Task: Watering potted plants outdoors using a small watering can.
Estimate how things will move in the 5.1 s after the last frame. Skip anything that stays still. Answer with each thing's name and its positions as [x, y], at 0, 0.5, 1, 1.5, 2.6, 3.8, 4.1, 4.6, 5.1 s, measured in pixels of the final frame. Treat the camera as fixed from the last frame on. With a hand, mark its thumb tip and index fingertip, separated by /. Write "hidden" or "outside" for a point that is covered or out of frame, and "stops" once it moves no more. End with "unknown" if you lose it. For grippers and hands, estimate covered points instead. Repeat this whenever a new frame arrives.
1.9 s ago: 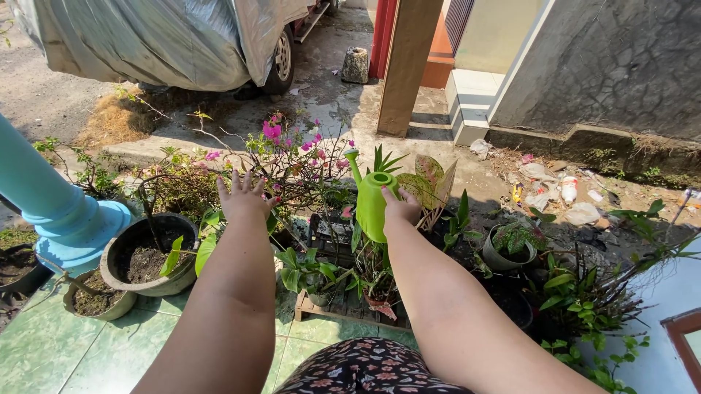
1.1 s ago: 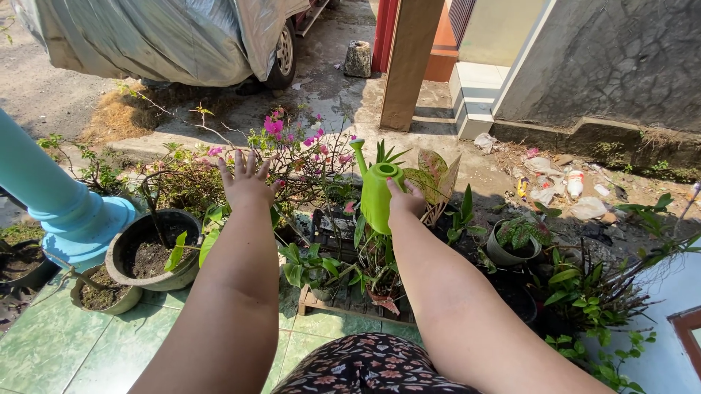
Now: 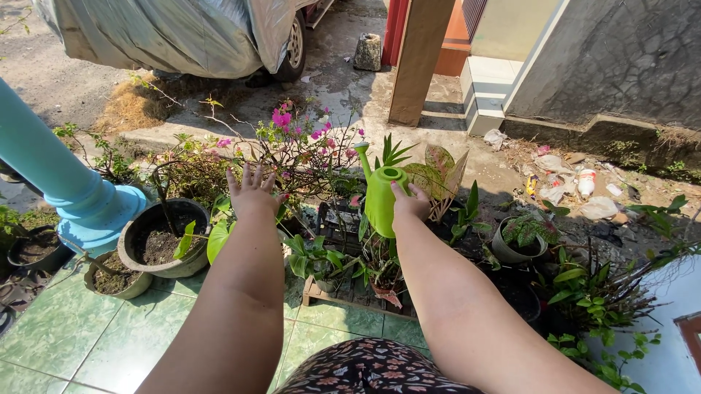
small green watering can: [382, 199] [377, 198] [379, 201] [382, 205] [390, 227] [437, 232] [458, 225] [493, 199] [484, 184]
left hand: [284, 195]/[274, 172] [282, 195]/[270, 171] [285, 201]/[272, 177] [277, 221]/[271, 194] [282, 224]/[278, 195] [307, 213]/[305, 188] [339, 192]/[338, 169] [374, 181]/[371, 158] [361, 179]/[358, 158]
right hand: [394, 183]/[405, 184] [388, 182]/[401, 184] [389, 183]/[403, 186] [392, 187]/[405, 189] [383, 211]/[401, 206] [445, 210]/[461, 219] [465, 204]/[481, 212] [501, 178]/[520, 184] [491, 163]/[508, 167]

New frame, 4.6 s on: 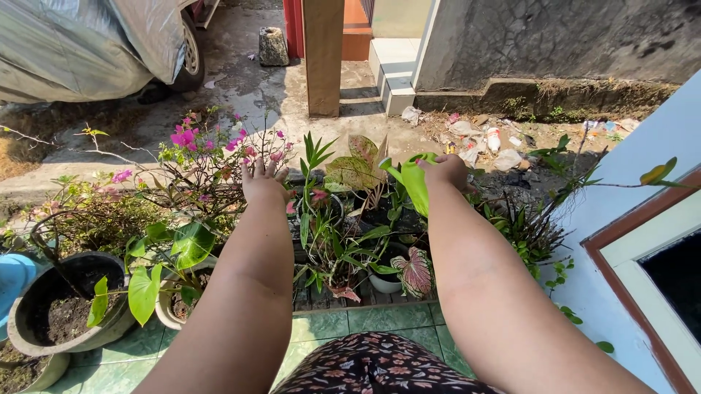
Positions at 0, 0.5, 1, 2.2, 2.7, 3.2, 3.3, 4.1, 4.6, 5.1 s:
small green watering can: [415, 183] [404, 170] [367, 162] [342, 169] [347, 185] [355, 208] [355, 214] [403, 232] [445, 236] [478, 246]
left hand: [296, 192]/[287, 168] [282, 193]/[274, 170] [252, 197]/[241, 176] [227, 216]/[214, 193] [232, 223]/[218, 201] [231, 245]/[219, 221] [231, 250]/[219, 225] [283, 238]/[277, 212] [326, 223]/[324, 198] [361, 218]/[362, 195]
right hand: [418, 162]/[435, 164] [406, 149]/[422, 149] [366, 141]/[382, 140] [339, 148]/[356, 147] [344, 164]/[363, 164] [352, 187]/[370, 188] [353, 193]/[372, 192] [404, 211]/[421, 213] [448, 216]/[465, 221] [484, 225]/[503, 231]

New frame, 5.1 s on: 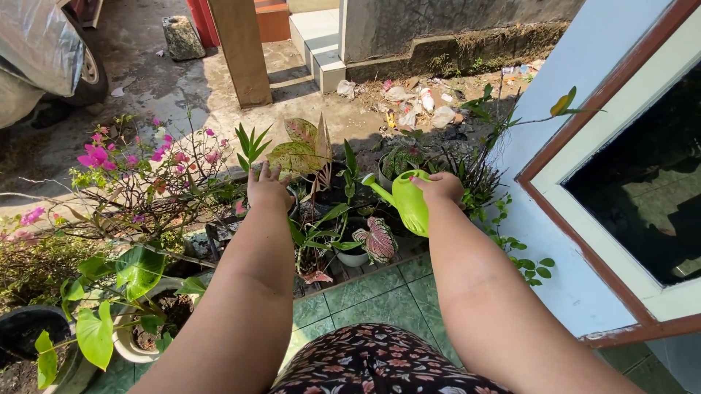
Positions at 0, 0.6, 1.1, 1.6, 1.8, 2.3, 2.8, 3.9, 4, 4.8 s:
small green watering can: [411, 200] [436, 202] [420, 181] [434, 153] [448, 154] [480, 151] [485, 127] [490, 114] [496, 115] [501, 113]
left hand: [293, 197]/[291, 173] [317, 193]/[316, 169] [329, 183]/[327, 162] [341, 162]/[331, 142] [351, 157]/[344, 136] [381, 142]/[378, 123] [385, 121]/[385, 105] [395, 116]/[392, 99] [401, 114]/[397, 100] [405, 118]/[398, 102]
right hand: [412, 179]/[430, 181] [437, 183]/[454, 185] [417, 166]/[435, 162] [431, 138]/[448, 135] [446, 140]/[461, 137] [481, 136]/[498, 137] [485, 111]/[501, 112] [492, 101]/[506, 103] [499, 102]/[513, 103] [512, 93]/[521, 106]

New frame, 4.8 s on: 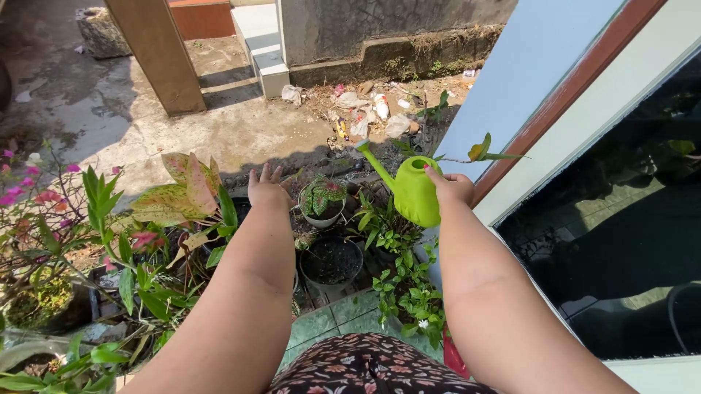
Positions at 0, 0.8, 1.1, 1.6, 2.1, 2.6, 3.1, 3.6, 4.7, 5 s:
small green watering can: [416, 192] [251, 243] [212, 257] [151, 287] [138, 294] [148, 291] [132, 300] [116, 312] [134, 348] [132, 359]
left hand: [297, 204]/[290, 179] [104, 310]/[95, 282] [57, 350]/[42, 320] outside outside/[3, 381] outside outside outside outside outside
right hand: [426, 168]/[441, 182] [253, 212]/[274, 223] [211, 224]/[234, 234] [147, 256]/[176, 259] [131, 268]/[166, 267] [144, 273]/[173, 264] [132, 272]/[163, 278] [116, 284]/[138, 281] [122, 317]/[144, 314] [108, 337]/[139, 323]

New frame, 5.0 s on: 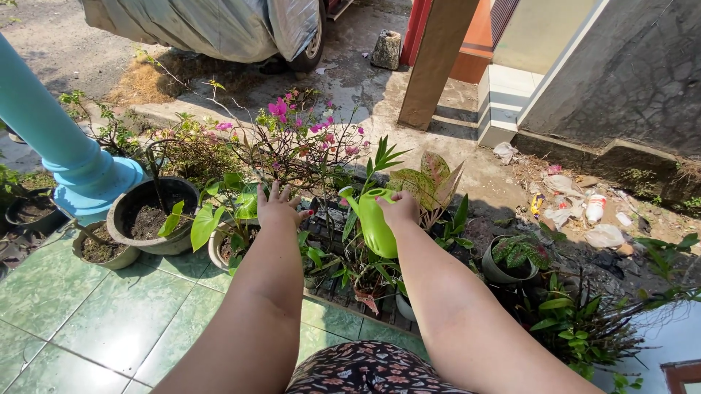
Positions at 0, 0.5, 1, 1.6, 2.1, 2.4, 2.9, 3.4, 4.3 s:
small green watering can: [376, 221] [368, 219] [366, 217] [352, 216] [362, 216] [381, 210] [411, 201] [423, 202] [430, 194]
left hand: [308, 213]/[299, 195] [291, 216]/[280, 198] [265, 231]/[268, 203] [261, 232]/[260, 207] [264, 230]/[269, 203] [272, 224]/[283, 198] [299, 217]/[304, 188] [328, 198]/[320, 179] [335, 187]/[326, 168]
right hand: [377, 199]/[393, 205] [361, 206]/[378, 199] [357, 204]/[371, 195] [344, 205]/[360, 197] [356, 198]/[375, 195] [380, 187]/[400, 193] [416, 181]/[435, 189] [428, 182]/[445, 188] [449, 175]/[458, 177]

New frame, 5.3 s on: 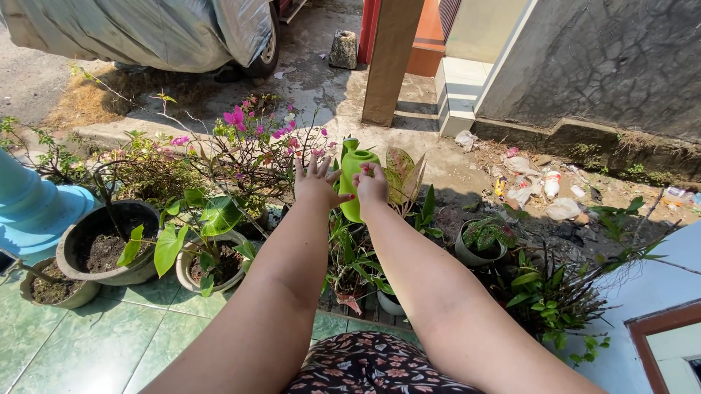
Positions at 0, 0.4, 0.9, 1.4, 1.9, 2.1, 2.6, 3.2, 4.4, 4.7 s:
small green watering can: [355, 182] [347, 173] [350, 168] [351, 166] [350, 167] [348, 168] [350, 166] [381, 183] [367, 190] [364, 192]
left hand: [354, 199]/[340, 169] [343, 180]/[330, 157] [335, 180]/[351, 146] [341, 189]/[348, 154] [337, 192]/[335, 166] [339, 189]/[348, 151] [339, 184]/[352, 148] [325, 195]/[318, 168] [313, 193]/[305, 169] [311, 196]/[302, 171]
right hand: [361, 173]/[360, 165] [351, 166]/[348, 158] [348, 164]/[346, 162] [335, 167]/[349, 164] [334, 169]/[347, 165] [333, 170]/[346, 166] [352, 160]/[362, 161] [383, 173]/[396, 167] [376, 180]/[385, 170] [372, 181]/[381, 171]

